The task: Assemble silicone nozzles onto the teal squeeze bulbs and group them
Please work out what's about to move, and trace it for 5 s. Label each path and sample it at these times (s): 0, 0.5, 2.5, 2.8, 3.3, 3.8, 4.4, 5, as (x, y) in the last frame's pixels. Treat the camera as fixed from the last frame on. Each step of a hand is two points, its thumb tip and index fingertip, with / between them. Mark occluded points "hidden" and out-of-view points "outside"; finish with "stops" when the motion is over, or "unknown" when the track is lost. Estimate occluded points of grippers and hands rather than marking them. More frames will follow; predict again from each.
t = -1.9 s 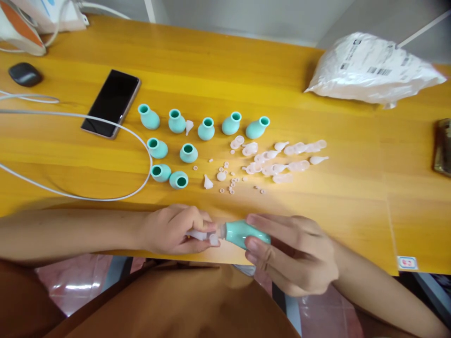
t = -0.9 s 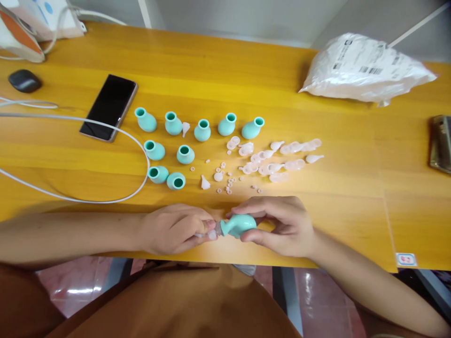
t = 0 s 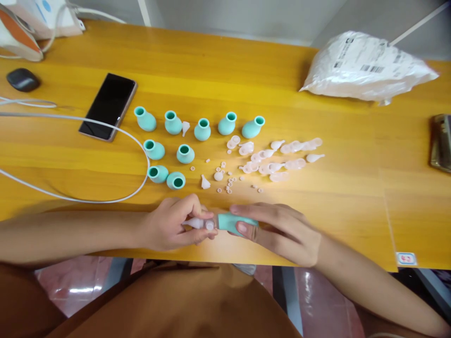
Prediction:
teal squeeze bulb: (236, 223) (231, 215) (348, 123) stops
translucent nozzle assembly: (202, 223) (220, 245) (388, 108) stops
pointed silicone nozzle tip: (314, 158) (314, 158) (314, 158) (314, 158) (313, 152) (312, 157) (266, 180) (221, 231)
left hand: (212, 233)/(199, 223) (217, 248)/(220, 235) (205, 226)/(215, 235) (204, 227)/(215, 234) (205, 228)/(214, 235) (206, 228)/(215, 236) (208, 224)/(212, 228) (216, 234)/(224, 233)
right hand: (249, 230)/(233, 228) (237, 219)/(228, 211) (329, 133)/(320, 128) (322, 149)/(320, 147) (306, 150)/(312, 149) (304, 152)/(322, 151) (270, 185)/(285, 189) (225, 229)/(234, 235)

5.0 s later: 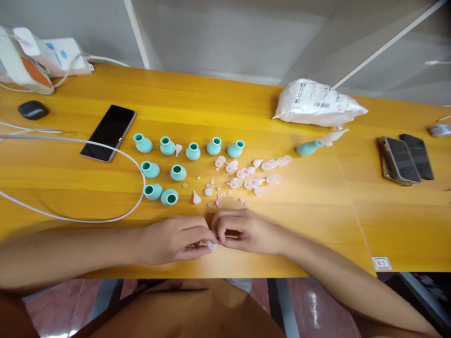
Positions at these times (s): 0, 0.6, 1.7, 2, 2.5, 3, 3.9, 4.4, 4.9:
pointed silicone nozzle tip: (212, 244) (208, 237) (210, 231) (210, 231) (210, 231) (209, 230) (209, 231) (208, 241) (204, 232)
left hand: (208, 247)/(216, 247) (205, 241)/(207, 239) (210, 238)/(209, 226) (211, 236)/(208, 226) (211, 236)/(208, 231) (211, 237)/(208, 231) (211, 236)/(210, 235) (210, 245)/(210, 246) (207, 235)/(211, 234)
right hand: (217, 242)/(225, 248) (229, 208)/(229, 210) (220, 231)/(215, 229) (219, 233)/(213, 228) (216, 231)/(219, 230) (216, 232)/(218, 230) (256, 192)/(252, 199) (275, 173)/(266, 176) (249, 186)/(256, 182)

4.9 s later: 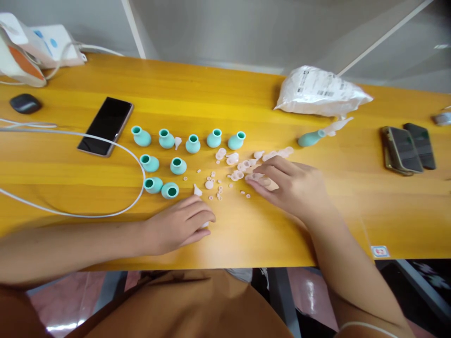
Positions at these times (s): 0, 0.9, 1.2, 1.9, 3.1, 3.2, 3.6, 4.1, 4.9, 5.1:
clear plastic connector tube: (254, 176) (219, 233) (210, 234) (206, 224) (207, 234) (208, 235) (208, 234) (206, 230) (207, 231) (210, 234)
small translucent cap: hidden hidden hidden hidden (219, 228) (219, 229) (214, 233) (209, 229) stops
left hand: (208, 227)/(212, 226) (213, 244)/(225, 241) (211, 241)/(218, 235) (211, 236)/(212, 222) (212, 253)/(208, 232) (213, 256)/(206, 235) (216, 253)/(207, 231) (217, 251)/(203, 228) (213, 249)/(203, 227) (212, 252)/(202, 233)
right hand: (249, 178)/(257, 174) (225, 253)/(221, 233) (244, 189)/(246, 186) (243, 195)/(243, 195) (222, 236)/(219, 229) (221, 237)/(219, 230) (217, 243)/(214, 231) (217, 240)/(209, 227) (215, 244)/(223, 226) (214, 245)/(222, 230)

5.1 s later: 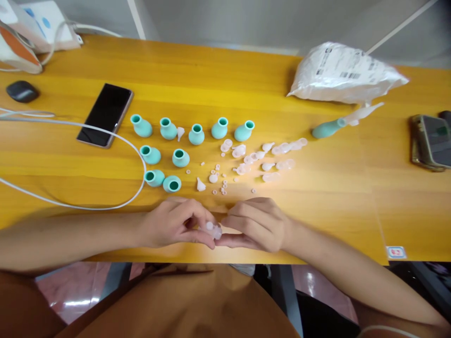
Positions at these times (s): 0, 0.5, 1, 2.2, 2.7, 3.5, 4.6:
pointed silicone nozzle tip: hidden hidden (203, 221) (214, 224) (215, 224) (209, 224) (212, 226)
clear plastic connector tube: (213, 230) (217, 231) (237, 205) (234, 218) (231, 222) (225, 224) (223, 225)
small translucent cap: (209, 226) (211, 224) (237, 201) (231, 213) (228, 219) (223, 224) (222, 225)
left hand: (215, 249)/(204, 228) (216, 252)/(199, 230) (206, 231)/(215, 220) (215, 230)/(219, 225) (215, 229)/(214, 226) (214, 229)/(212, 226) (210, 234)/(206, 238)
right hand: (217, 242)/(226, 226) (222, 235)/(217, 223) (234, 210)/(238, 204) (236, 221)/(236, 215) (235, 227)/(235, 223) (238, 225)/(237, 230) (237, 225)/(232, 227)

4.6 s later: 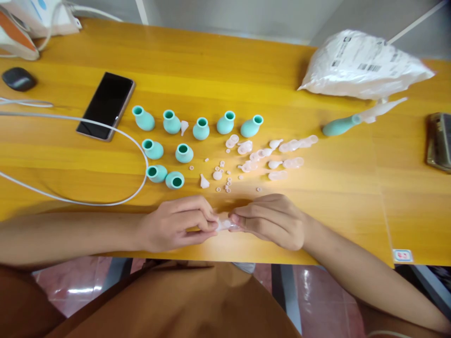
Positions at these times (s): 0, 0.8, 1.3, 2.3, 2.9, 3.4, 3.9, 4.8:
pointed silicone nozzle tip: (215, 224) (215, 224) (216, 226) (207, 253) (203, 252) (205, 224) (201, 216) (195, 206)
clear plastic connector tube: (227, 223) (226, 224) (226, 226) (219, 266) (214, 263) (219, 224) (222, 214) (215, 203)
small translucent cap: (226, 223) (225, 224) (226, 225) (214, 259) (211, 254) (211, 217) (215, 212) (209, 198)
teal squeeze bulb: (175, 180) (175, 180) (175, 180) (175, 180) (171, 182) (257, 191) (253, 208) (246, 199)
left hand: (214, 233)/(209, 236) (214, 233)/(210, 237) (215, 234)/(209, 240) (209, 261)/(216, 262) (201, 256)/(211, 258) (212, 240)/(209, 222) (210, 226)/(205, 211) (207, 213)/(193, 204)
right hand: (241, 224)/(236, 225) (242, 223)/(233, 224) (244, 224)/(232, 225) (243, 215)/(229, 211) (170, 198)/(172, 178) (256, 199)/(259, 182) (247, 243)/(246, 199) (245, 207)/(248, 195)

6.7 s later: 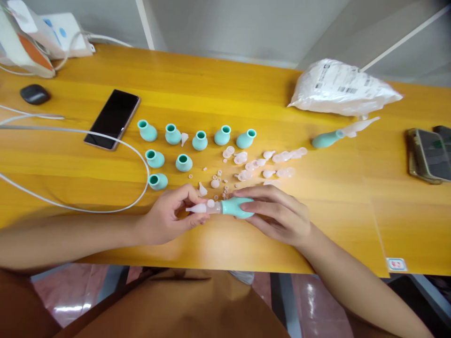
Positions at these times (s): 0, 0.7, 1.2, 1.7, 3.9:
pointed silicone nozzle tip: (199, 208) (198, 209) (199, 210) (200, 212) (383, 123)
clear plastic connector tube: (214, 207) (214, 210) (214, 210) (215, 212) (369, 129)
teal squeeze bulb: (238, 207) (239, 210) (239, 209) (238, 211) (348, 138)
left hand: (208, 215)/(195, 211) (210, 216)/(194, 213) (209, 217)/(196, 213) (211, 218)/(198, 214) (207, 219)/(204, 223)
right hand: (243, 215)/(239, 208) (239, 224)/(240, 199) (239, 227)/(236, 198) (241, 227)/(234, 199) (339, 143)/(347, 141)

